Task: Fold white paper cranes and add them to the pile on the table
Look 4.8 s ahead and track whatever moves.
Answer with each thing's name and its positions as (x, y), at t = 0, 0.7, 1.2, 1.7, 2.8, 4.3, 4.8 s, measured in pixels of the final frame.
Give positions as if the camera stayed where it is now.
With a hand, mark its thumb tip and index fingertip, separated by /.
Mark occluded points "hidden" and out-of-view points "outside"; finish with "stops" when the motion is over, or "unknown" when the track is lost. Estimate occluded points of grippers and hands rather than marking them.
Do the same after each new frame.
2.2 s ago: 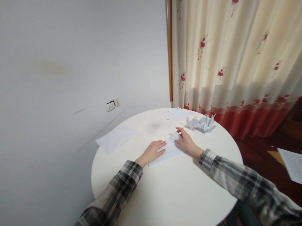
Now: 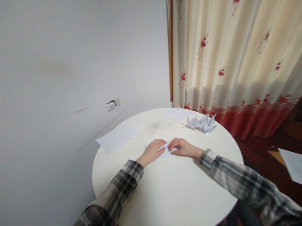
right hand: (172, 154)/(170, 152) (171, 155)/(170, 152) (171, 154)/(170, 152) (171, 155)/(169, 152) (170, 154)/(169, 152) (174, 151)/(169, 145) (174, 151)/(168, 146)

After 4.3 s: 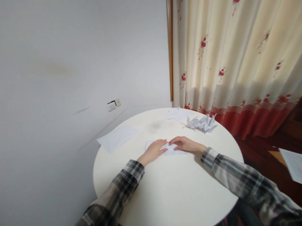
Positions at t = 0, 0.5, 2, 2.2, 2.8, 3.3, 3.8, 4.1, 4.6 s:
right hand: (174, 150)/(170, 145) (174, 151)/(169, 146) (175, 153)/(169, 144) (174, 155)/(168, 146) (174, 156)/(168, 150) (173, 153)/(167, 150) (173, 155)/(167, 150) (173, 152)/(167, 150) (175, 149)/(170, 147)

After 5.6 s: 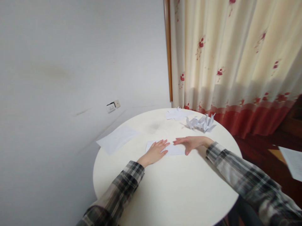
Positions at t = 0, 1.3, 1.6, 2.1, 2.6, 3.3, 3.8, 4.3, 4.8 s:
white folded origami paper: (170, 149) (170, 150) (170, 150) (170, 149) (171, 149) (165, 138) (166, 136) (166, 138) (172, 146)
left hand: (167, 151)/(170, 144) (168, 150)/(171, 146) (168, 151)/(171, 146) (169, 151)/(172, 145) (172, 158)/(171, 145) (163, 142)/(166, 139) (164, 141)/(162, 139) (157, 139)/(154, 138) (159, 144)/(159, 146)
right hand: (188, 157)/(174, 145) (171, 146)/(167, 142) (171, 146)/(167, 141) (178, 151)/(169, 137) (180, 148)/(172, 139) (177, 142)/(174, 134) (176, 139)/(175, 138) (177, 138)/(177, 134) (177, 141)/(175, 138)

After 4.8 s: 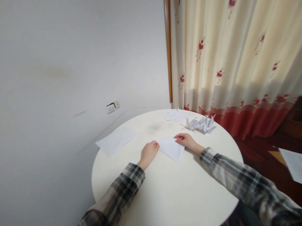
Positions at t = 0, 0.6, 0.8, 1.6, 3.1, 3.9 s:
left hand: (158, 145)/(159, 147) (166, 151)/(170, 146) (164, 149)/(168, 146) (165, 151)/(167, 144) stops
right hand: (176, 142)/(174, 139) (176, 140)/(176, 133) (176, 141)/(178, 129) (175, 149)/(167, 147) (172, 155)/(168, 154) (172, 155)/(168, 154)

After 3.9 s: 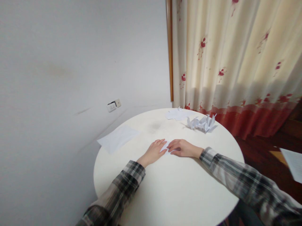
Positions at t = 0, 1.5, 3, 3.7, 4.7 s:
right hand: (173, 154)/(169, 153) (183, 157)/(172, 147) (184, 157)/(172, 145) (176, 146)/(173, 147) (179, 147)/(179, 150)

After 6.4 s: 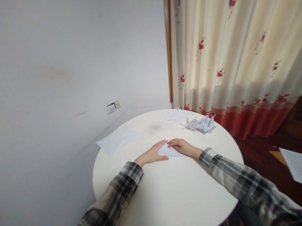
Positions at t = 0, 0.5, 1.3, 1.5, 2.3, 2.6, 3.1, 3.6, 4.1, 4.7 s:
white folded origami paper: (169, 151) (169, 150) (167, 148) (167, 148) (167, 148) (167, 147) (164, 145) (164, 148) (165, 149) (167, 145)
left hand: (168, 160)/(167, 140) (167, 158)/(168, 142) (167, 152)/(168, 142) (167, 150)/(168, 142) (160, 150)/(168, 141) (159, 148)/(167, 143) (158, 142)/(162, 139) (158, 143)/(161, 142) (158, 144)/(161, 142) (162, 143)/(163, 140)
right hand: (172, 147)/(168, 148) (172, 147)/(168, 145) (171, 152)/(167, 145) (172, 153)/(167, 144) (173, 149)/(166, 145) (172, 148)/(166, 141) (172, 143)/(173, 129) (173, 145)/(168, 138) (173, 146)/(168, 139) (174, 140)/(170, 135)

